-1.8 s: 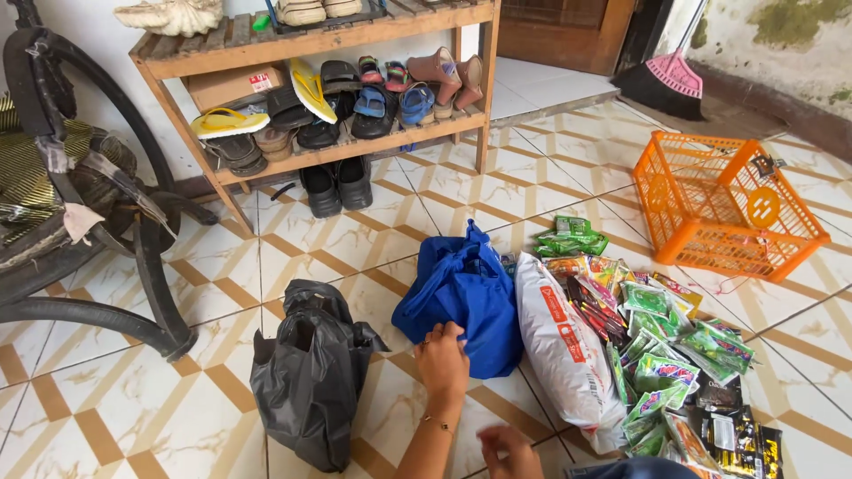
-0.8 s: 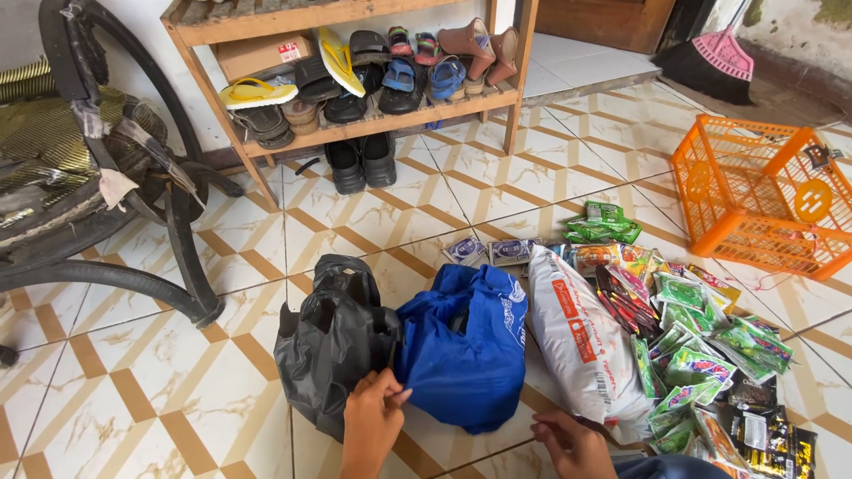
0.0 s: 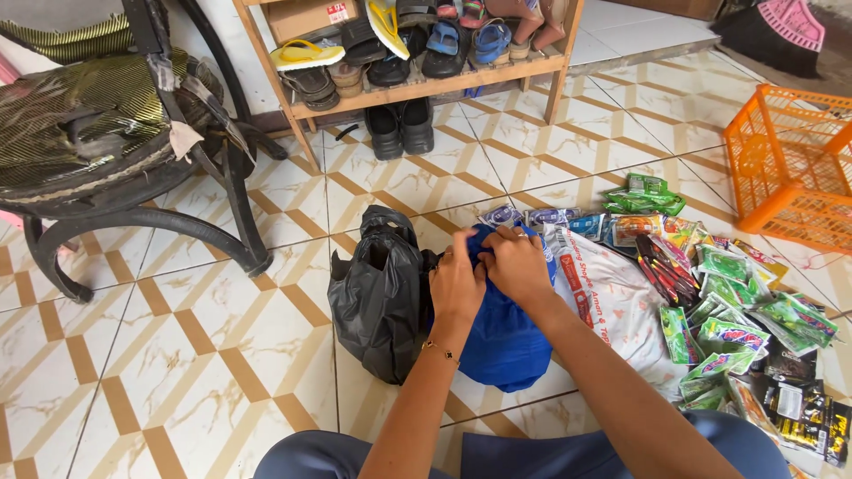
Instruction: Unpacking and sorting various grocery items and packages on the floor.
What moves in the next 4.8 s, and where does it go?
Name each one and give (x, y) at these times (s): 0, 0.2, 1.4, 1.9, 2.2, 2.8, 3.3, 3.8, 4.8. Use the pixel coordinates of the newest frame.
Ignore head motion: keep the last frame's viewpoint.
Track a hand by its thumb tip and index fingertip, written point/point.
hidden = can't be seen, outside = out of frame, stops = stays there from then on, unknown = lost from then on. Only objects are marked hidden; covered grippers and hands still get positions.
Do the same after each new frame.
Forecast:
blue fabric tote bag: (503, 319) (500, 323) (499, 328) (502, 337) (492, 329) (493, 328) (490, 323) stops
left hand: (481, 264)/(470, 239) (479, 263)/(481, 247) (500, 278)/(489, 264) (490, 284)/(487, 272) (485, 289)/(483, 270) (481, 278)/(473, 256) (445, 251)/(454, 241) (544, 322)/(526, 338) (529, 312)/(518, 337)
right hand: (486, 256)/(487, 249) (495, 258)/(491, 255) (517, 256)/(515, 248) (511, 268)/(508, 264) (510, 264)/(509, 256) (492, 278)/(496, 268) (506, 283)/(506, 275) (504, 281)/(486, 285) (492, 283)/(485, 297)

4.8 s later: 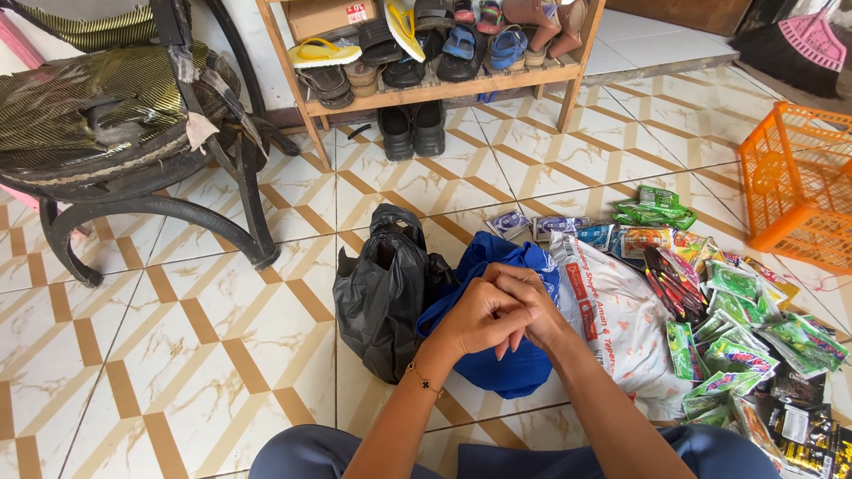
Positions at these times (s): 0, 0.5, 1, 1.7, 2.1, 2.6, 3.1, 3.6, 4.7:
left hand: (531, 314)/(520, 338) (460, 255)/(471, 258) (504, 299)/(505, 271) (500, 287)/(495, 283) (478, 279)/(473, 272) (492, 288)/(488, 280) (499, 299)/(495, 289) (375, 268)/(379, 261) (495, 370)/(498, 362)
right hand: (496, 283)/(488, 297) (518, 271)/(513, 252) (541, 262)/(531, 261) (515, 282)/(520, 271) (537, 279)/(544, 273) (534, 283)/(541, 280) (528, 294)/(530, 279) (619, 270)/(623, 276) (541, 242)/(541, 234)

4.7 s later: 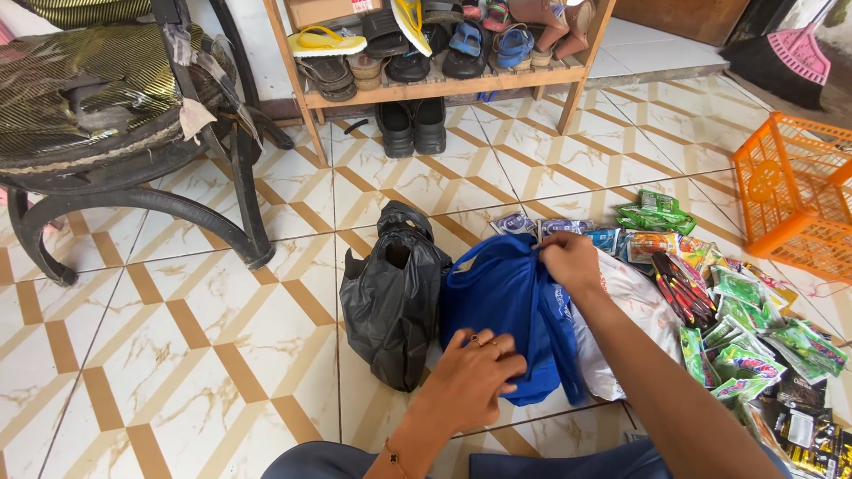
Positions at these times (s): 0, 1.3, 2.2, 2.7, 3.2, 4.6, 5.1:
blue fabric tote bag: (506, 317) (498, 328) (504, 355) (509, 359) (494, 357) (506, 356) (513, 352)
black plastic bag: (391, 299) (391, 299) (391, 299) (391, 299) (328, 312) (342, 314) (342, 314)
Sania cooking oil pouch: hidden hidden (503, 311) (503, 311) (503, 311) (482, 325) (500, 289)
left hand: (508, 385)/(512, 376) (498, 286)/(506, 273) (438, 303)/(444, 297) (465, 336)/(446, 311) (402, 335)/(348, 312) (457, 345)/(449, 346) (461, 302)/(450, 309)
right hand: (548, 249)/(547, 241) (532, 291)/(529, 283) (544, 364)/(566, 301) (574, 353)/(583, 327) (544, 403)/(524, 380) (490, 303)/(513, 313) (514, 252)/(514, 270)

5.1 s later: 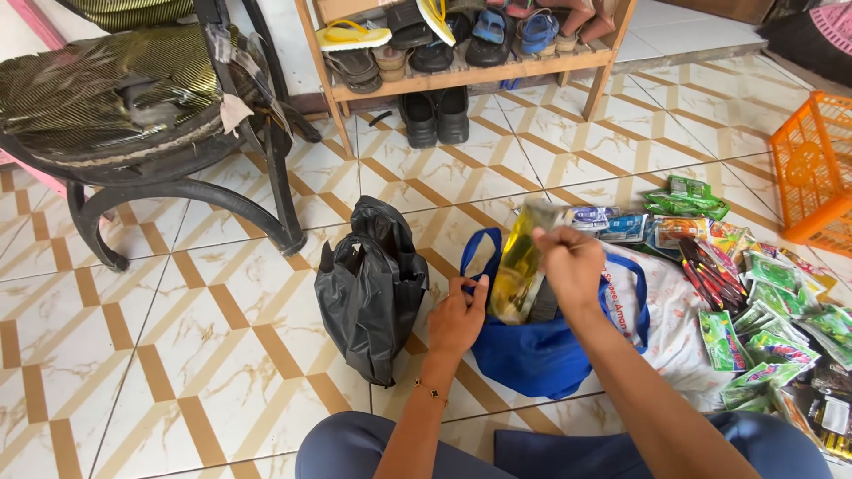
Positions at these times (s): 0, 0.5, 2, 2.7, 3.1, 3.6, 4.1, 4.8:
Sania cooking oil pouch: (523, 263) (584, 202) (522, 225) (472, 212) (446, 203) (439, 211) (441, 207) (434, 209)
left hand: (484, 283)/(473, 290) (536, 268)/(547, 293) (502, 199)/(491, 176) (456, 185)/(438, 163) (423, 175)/(416, 173) (412, 183)/(407, 183) (405, 185)/(404, 170) (555, 355)/(552, 339)
right hand: (535, 233)/(536, 250) (606, 168)/(600, 192) (552, 341)/(537, 335) (507, 142)/(500, 149) (475, 154)/(471, 158) (468, 175)/(473, 178) (486, 180)/(482, 183) (564, 332)/(557, 325)

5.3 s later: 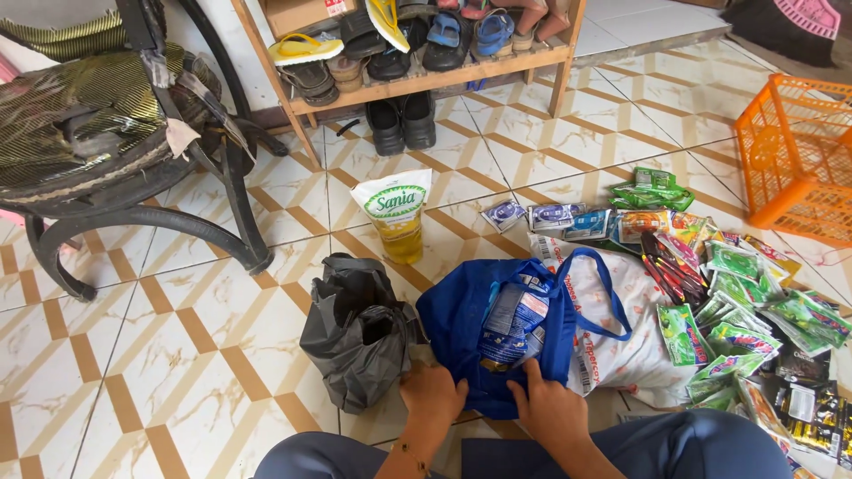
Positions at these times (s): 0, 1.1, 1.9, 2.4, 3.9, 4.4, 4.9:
yellow and blue Indomilk pouch: (514, 322) (511, 333) (512, 333) (495, 314) (484, 213) (460, 215) (456, 227)
left hand: (467, 383)/(442, 382) (458, 401)/(450, 364) (480, 400)/(469, 351) (486, 290)/(480, 288) (452, 185)/(450, 181) (428, 206)/(426, 194) (428, 217)/(423, 209)
right hand: (512, 384)/(526, 363) (508, 365)/(520, 385) (531, 329)/(530, 337) (534, 277)/(534, 301) (507, 187)/(509, 186) (479, 196)/(480, 195) (471, 214)/(473, 212)

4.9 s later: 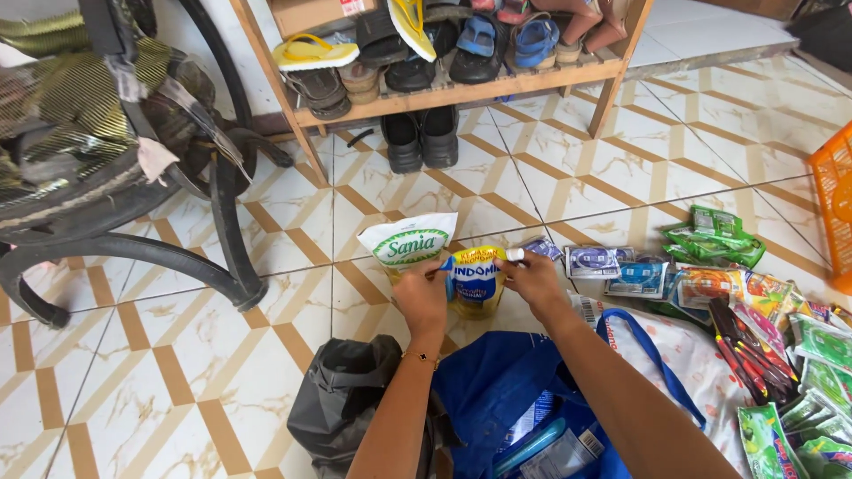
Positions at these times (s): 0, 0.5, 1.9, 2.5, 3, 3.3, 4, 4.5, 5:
blue fabric tote bag: (526, 410) (526, 410) (517, 416) (512, 425) (507, 458) outside outside stops
yellow and blue Indomilk pouch: (477, 279) (472, 277) (484, 388) (484, 388) (484, 388) (484, 388) (484, 388) (484, 388) hidden
yellow and blue Indomilk pouch: (552, 452) (552, 452) (552, 452) (552, 452) (552, 452) (552, 452) outside (628, 390) (482, 362)
left hand: (444, 269)/(439, 259) (439, 269)/(433, 257) (512, 464)/(468, 423) (499, 456)/(453, 414) outside outside outside (500, 349)/(493, 291) (447, 388)/(471, 370)
right hand: (496, 263)/(497, 259) (501, 269)/(505, 252) outside/(557, 444) outside/(604, 427) outside/(599, 467) outside outside outside outside/(631, 430)

